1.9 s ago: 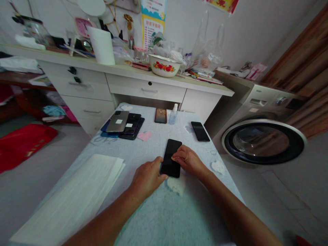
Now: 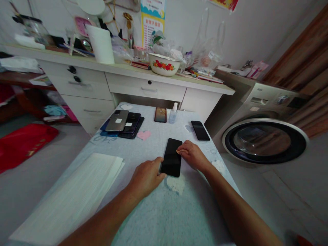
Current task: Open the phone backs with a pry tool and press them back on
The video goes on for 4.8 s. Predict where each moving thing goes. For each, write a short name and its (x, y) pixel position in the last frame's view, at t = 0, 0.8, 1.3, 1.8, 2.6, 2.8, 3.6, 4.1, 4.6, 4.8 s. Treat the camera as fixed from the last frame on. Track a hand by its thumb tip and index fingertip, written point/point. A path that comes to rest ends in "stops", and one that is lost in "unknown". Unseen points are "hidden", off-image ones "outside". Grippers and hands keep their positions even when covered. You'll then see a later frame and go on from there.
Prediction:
small orange cloth: hidden (175, 167) hidden hidden (164, 171) (169, 172) (185, 159) (188, 162) (188, 160) (187, 159)
right hand: (179, 151)/(177, 152) (177, 166)/(174, 169) (178, 142)/(177, 143) (174, 153)/(170, 154) (166, 172)/(162, 176) (171, 172)/(167, 176) (184, 154)/(182, 155) (184, 154)/(184, 156) (184, 152)/(184, 154) (183, 151)/(184, 153)

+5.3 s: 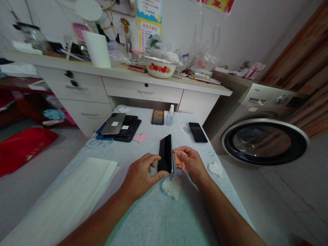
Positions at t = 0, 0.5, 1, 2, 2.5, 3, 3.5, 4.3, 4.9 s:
teal smartphone with black screen: (166, 154) (162, 154) (158, 152) (169, 165) stops
small orange cloth: (179, 162) (175, 164) (174, 163) (169, 163) (167, 175) hidden hidden (173, 147) hidden
left hand: (165, 172)/(162, 162) (162, 171)/(160, 169) (155, 167)/(151, 174) (161, 185)/(156, 188) (161, 186)/(155, 188) (162, 185)/(157, 188) (157, 157)/(161, 157) (161, 158)/(163, 155) (161, 158)/(163, 155)
right hand: (176, 153)/(177, 153) (173, 157)/(171, 156) (170, 158)/(169, 157) (171, 163)/(168, 164) (169, 175)/(165, 180) (171, 156)/(168, 158) (170, 164)/(166, 166) (173, 147)/(171, 148) (170, 149)/(169, 150)

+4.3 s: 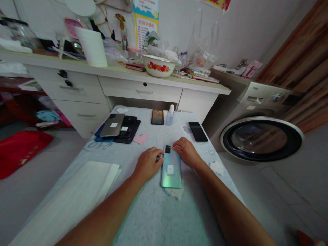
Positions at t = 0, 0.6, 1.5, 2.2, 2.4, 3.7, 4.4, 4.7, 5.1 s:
right hand: (174, 147)/(172, 148) (172, 149)/(170, 150) (168, 150)/(164, 150) (167, 146)/(164, 147) (166, 150)/(163, 151) (172, 144)/(171, 145) (169, 148)/(166, 148) (168, 153)/(165, 154) (170, 146)/(168, 146)

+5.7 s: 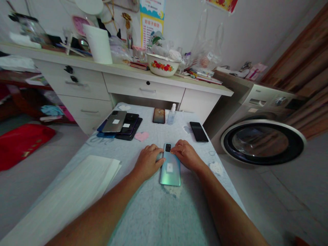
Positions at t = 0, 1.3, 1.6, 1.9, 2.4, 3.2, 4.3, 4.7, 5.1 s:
small orange cloth: hidden hidden (178, 148) (178, 154) (177, 155) hidden hidden hidden hidden
right hand: (173, 151)/(170, 153) (177, 144)/(175, 145) (178, 147)/(177, 148) (179, 154)/(177, 154) (177, 155)/(176, 156) (174, 145)/(172, 147) (170, 141)/(169, 144) (165, 141)/(164, 144) (173, 142)/(172, 146)

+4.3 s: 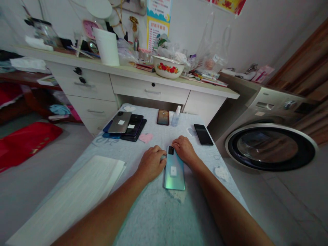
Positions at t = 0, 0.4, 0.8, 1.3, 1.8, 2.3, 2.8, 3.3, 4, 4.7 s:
left hand: (165, 159)/(167, 156) (164, 159)/(168, 154) (164, 160)/(169, 153) (166, 160)/(169, 154) (166, 160)/(169, 154) (166, 160)/(169, 154) (165, 160)/(168, 154) (166, 160)/(167, 154) (165, 160)/(163, 143) (165, 160)/(163, 143)
right hand: (174, 144)/(173, 146) (169, 143)/(168, 146) (177, 144)/(176, 148) (182, 148)/(181, 149) (182, 159)/(181, 160) (181, 165)/(180, 168) (177, 146)/(175, 148) (175, 148)/(173, 149) (167, 147)/(166, 148) (168, 146)/(166, 146)

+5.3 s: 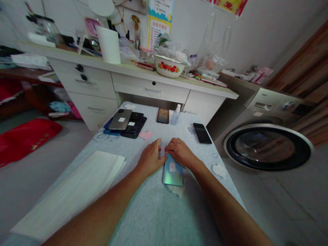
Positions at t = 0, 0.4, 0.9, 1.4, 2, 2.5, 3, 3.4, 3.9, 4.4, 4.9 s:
left hand: (164, 157)/(162, 140) (164, 157)/(163, 141) (164, 157)/(163, 142) (164, 156)/(165, 147) (159, 154)/(165, 148) (157, 153)/(164, 147) (158, 151)/(164, 147) (158, 152)/(164, 148) (159, 152)/(164, 149) (161, 153)/(166, 150) (162, 153)/(166, 150)
right hand: (166, 152)/(165, 153) (168, 143)/(167, 143) (172, 145)/(170, 145) (171, 158)/(168, 160) (166, 152)/(164, 152) (166, 159)/(162, 165) (166, 155)/(163, 158) (166, 169)/(162, 173) (167, 164)/(164, 164) (171, 155)/(169, 155) (169, 153)/(167, 152)

